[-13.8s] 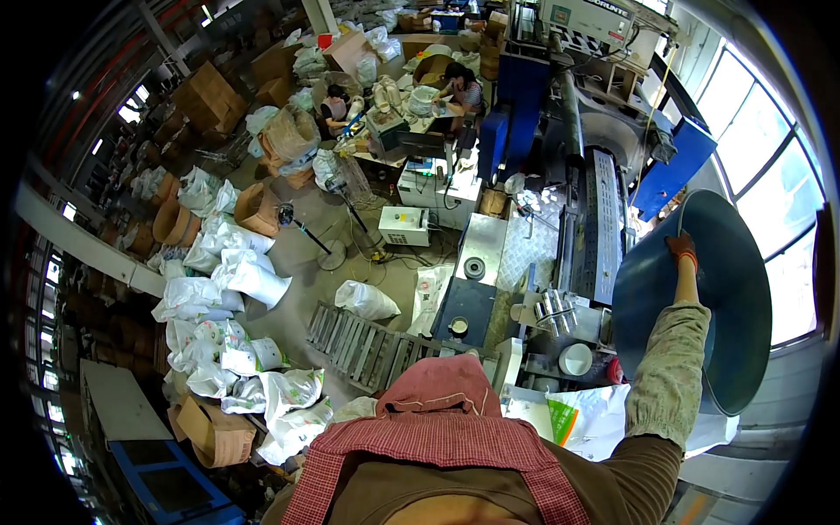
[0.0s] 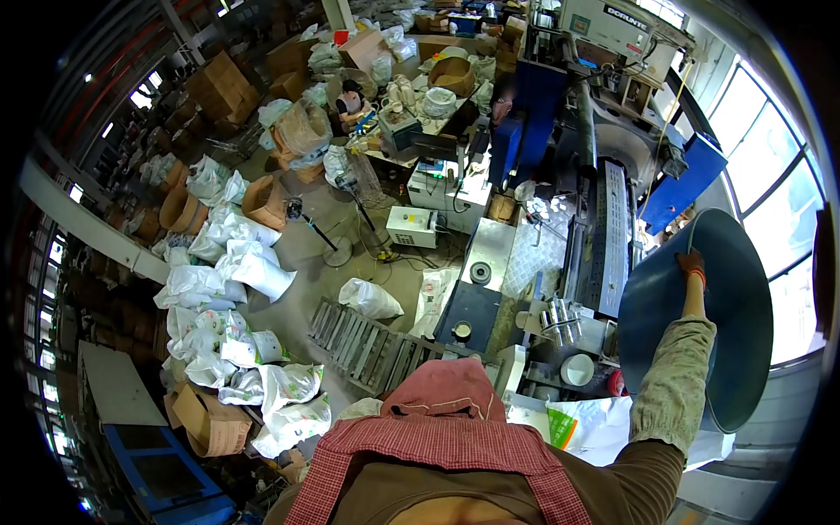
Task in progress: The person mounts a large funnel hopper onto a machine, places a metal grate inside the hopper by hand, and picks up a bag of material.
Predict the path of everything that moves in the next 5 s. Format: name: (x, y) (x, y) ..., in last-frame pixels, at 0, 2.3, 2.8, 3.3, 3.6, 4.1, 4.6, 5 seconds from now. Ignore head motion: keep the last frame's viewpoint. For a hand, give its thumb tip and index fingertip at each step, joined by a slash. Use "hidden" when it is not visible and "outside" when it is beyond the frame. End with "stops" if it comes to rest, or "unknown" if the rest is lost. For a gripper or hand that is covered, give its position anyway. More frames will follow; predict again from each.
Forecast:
right hand: (677, 253)/(687, 248) (677, 254)/(687, 250) (677, 254)/(689, 248) (725, 356)/(737, 351) (722, 389)/(729, 388) (716, 390)/(721, 391) (714, 389)/(719, 392) (709, 390)/(714, 389)

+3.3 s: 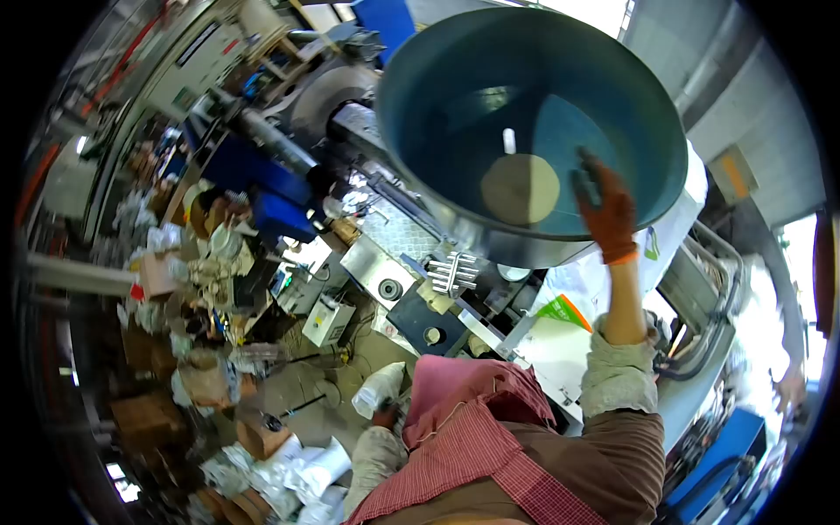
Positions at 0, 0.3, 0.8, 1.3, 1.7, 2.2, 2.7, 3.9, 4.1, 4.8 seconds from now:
left hand: (391, 399)/(383, 388) (386, 182)/(381, 155) (436, 151)/(430, 143) (436, 148)/(425, 142) (436, 169)/(434, 158) (434, 171)/(434, 164) (459, 165)/(457, 155) (434, 156)/(423, 152) (420, 155)/(415, 151) (421, 166)/(416, 156)
right hand: (575, 179)/(581, 153) (620, 188)/(625, 172) (614, 197)/(622, 188) (611, 198)/(620, 188) (608, 199)/(612, 184) (609, 197)/(614, 193) (607, 200)/(611, 198) (598, 198)/(602, 195) (597, 195)/(600, 195) (606, 201)/(610, 195)

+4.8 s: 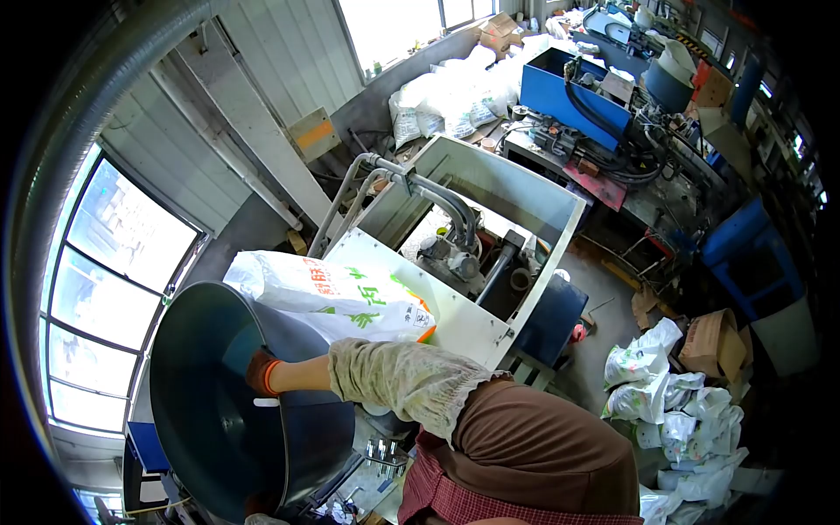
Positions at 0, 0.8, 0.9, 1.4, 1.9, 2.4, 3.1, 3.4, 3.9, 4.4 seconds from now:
left hand: (272, 496)/(266, 495) (276, 497)/(270, 497) (276, 497)/(270, 498) (272, 494)/(264, 489) (261, 482)/(255, 481) stops
right hand: (271, 386)/(267, 380) (273, 388)/(266, 381) (273, 387)/(269, 381) (269, 390)/(269, 384) (260, 396)/(260, 382) stops

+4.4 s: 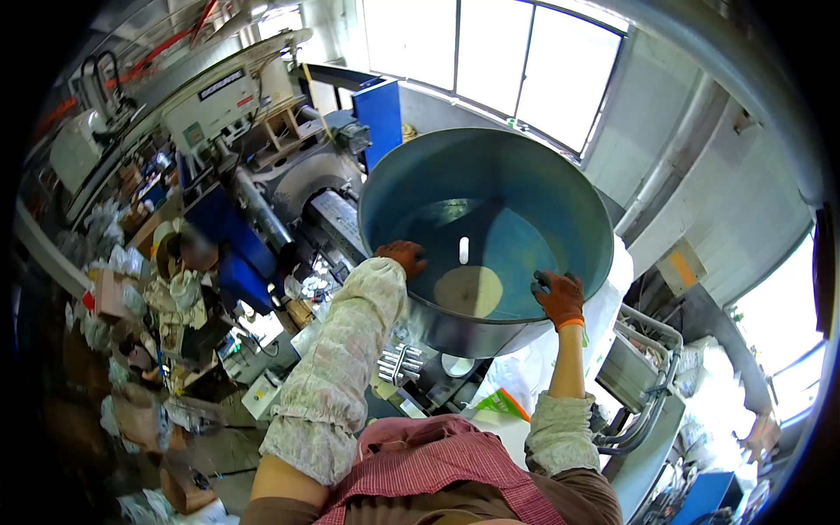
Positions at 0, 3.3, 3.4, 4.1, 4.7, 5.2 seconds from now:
right hand: (534, 289)/(540, 277) (552, 267)/(560, 259) (572, 259)/(580, 252) (586, 252)/(585, 243) stops

